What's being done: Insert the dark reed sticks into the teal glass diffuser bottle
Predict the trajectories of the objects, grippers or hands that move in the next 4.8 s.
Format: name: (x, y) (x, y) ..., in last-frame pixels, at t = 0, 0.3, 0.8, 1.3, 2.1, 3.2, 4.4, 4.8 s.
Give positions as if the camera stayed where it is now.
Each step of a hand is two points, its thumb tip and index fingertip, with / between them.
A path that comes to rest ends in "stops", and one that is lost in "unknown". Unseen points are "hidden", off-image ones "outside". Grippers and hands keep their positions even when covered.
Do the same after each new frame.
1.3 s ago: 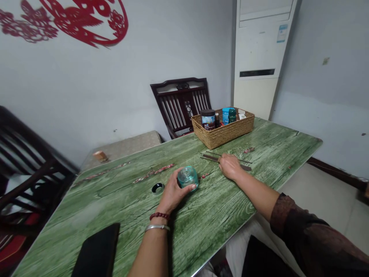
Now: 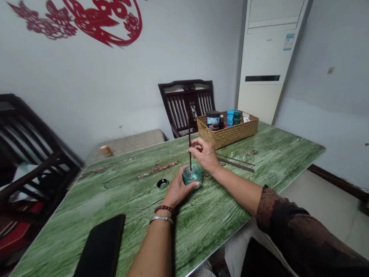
dark reed stick: (190, 150) (179, 150) (179, 150) (179, 150) (179, 150) hidden hidden hidden
dark reed stick: hidden hidden hidden (221, 164) (199, 139) hidden hidden hidden
right hand: (188, 149)/(189, 147) (200, 153)/(198, 152) (226, 165)/(224, 165) (224, 165)/(224, 165) (197, 134)/(198, 131) (226, 162)/(224, 161) (226, 165)/(226, 165) (228, 162)/(227, 164)

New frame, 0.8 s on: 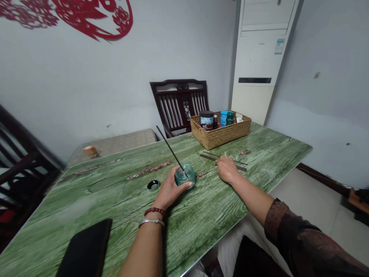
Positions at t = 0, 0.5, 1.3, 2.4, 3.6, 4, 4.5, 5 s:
dark reed stick: hidden (214, 164) (192, 139) hidden hidden hidden hidden hidden
dark reed stick: hidden hidden hidden hidden (216, 165) (215, 165) (208, 129) (184, 142)
right hand: (219, 165)/(217, 166) (218, 166)/(217, 165) (189, 134)/(191, 131) (219, 163)/(217, 162) (219, 165)/(219, 165) (221, 162)/(220, 164) (205, 138)/(206, 138) (181, 146)/(183, 146)

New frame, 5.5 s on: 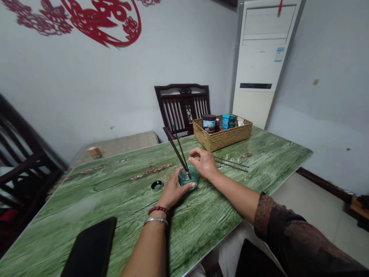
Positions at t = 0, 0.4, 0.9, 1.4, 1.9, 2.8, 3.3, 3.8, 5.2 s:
dark reed stick: hidden hidden hidden (220, 166) (210, 137) hidden hidden hidden hidden
dark reed stick: hidden hidden hidden hidden hidden hidden hidden (220, 166) (186, 146)
right hand: (190, 158)/(189, 156) (225, 164)/(222, 162) (223, 164)/(220, 163) (222, 164)/(221, 165) (208, 138)/(206, 132) (186, 157)/(184, 152) (224, 163)/(222, 160) (221, 167)/(222, 166) (182, 148)/(185, 145)

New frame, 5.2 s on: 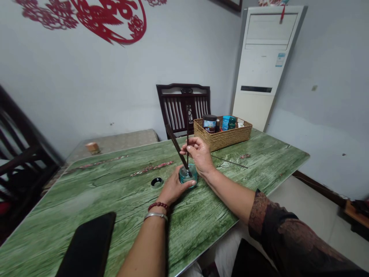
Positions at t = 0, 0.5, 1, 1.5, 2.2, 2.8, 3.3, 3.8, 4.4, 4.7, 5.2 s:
teal glass diffuser bottle: (188, 176) (188, 175) (189, 175) (189, 175) (188, 175) (189, 177) (188, 177) (191, 174) (185, 155) (183, 149) (183, 149)
dark reed stick: (231, 162) (231, 162) (223, 159) (221, 166) (216, 136) (195, 141) (178, 147) hidden hidden hidden hidden
right hand: (184, 146)/(187, 143) (206, 156)/(202, 152) (224, 162)/(225, 161) (222, 165)/(222, 166) (212, 139)/(214, 136) (188, 147)/(191, 146) (186, 162)/(185, 163) (209, 172)/(208, 171) (206, 171)/(206, 171) (206, 171)/(206, 171) (210, 151)/(205, 144)

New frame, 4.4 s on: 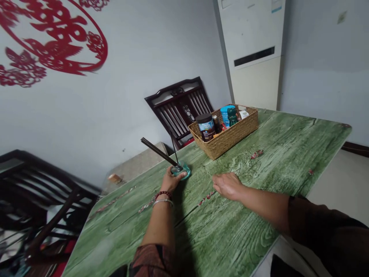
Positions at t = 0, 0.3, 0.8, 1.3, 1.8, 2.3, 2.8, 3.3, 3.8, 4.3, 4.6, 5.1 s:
teal glass diffuser bottle: (182, 180) (180, 170) (180, 170) (180, 170) (180, 170) (181, 169) (193, 205) (198, 204) stops
silver ring cap: (160, 221) (160, 221) (160, 221) (160, 221) (160, 221) (160, 221) (160, 221) (160, 221) (166, 216) (171, 212) (169, 212) (185, 204)
bunch of dark reed sticks: hidden hidden hidden hidden hidden hidden hidden (176, 183) (223, 167) (239, 168) (238, 169) (240, 171)
right hand: (215, 186)/(215, 185) (215, 186)/(215, 185) (205, 175)/(199, 163) (206, 183)/(198, 170) (202, 177)/(201, 172) (196, 176)/(197, 176) (183, 202)/(182, 175) (168, 190)/(177, 196) (225, 171)/(227, 169) (237, 170)/(239, 166) (235, 171)/(239, 166) (208, 216)/(199, 189)

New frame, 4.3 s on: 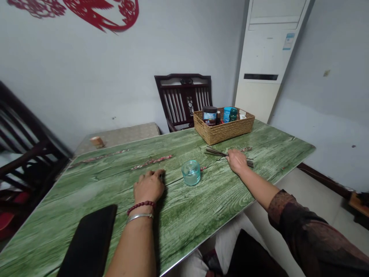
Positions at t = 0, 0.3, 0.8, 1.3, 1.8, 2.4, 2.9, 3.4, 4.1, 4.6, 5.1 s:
teal glass diffuser bottle: (191, 173) (191, 173) (191, 173) (186, 171) (185, 171) (184, 172) (184, 172) (184, 171) (184, 171) (189, 172) (189, 172)
silver ring cap: (162, 176) (161, 175) (187, 162) stops
left hand: (160, 178)/(164, 172) (162, 177)/(162, 172) (190, 165)/(184, 159) (188, 168)/(183, 160) (188, 169)/(182, 158) (185, 168)/(178, 155) (185, 168)/(178, 152) (190, 169)/(177, 154) (188, 167)/(179, 156) (161, 169)/(152, 179) (166, 189)/(156, 209)
right hand: (227, 157)/(229, 155) (225, 158)/(229, 155) (198, 182)/(195, 161) (182, 184)/(183, 166) (180, 184)/(182, 166) (180, 185)/(181, 166) (180, 185)/(181, 166) (180, 185)/(181, 165) (180, 183)/(181, 164) (192, 159)/(198, 156) (218, 161)/(226, 173)

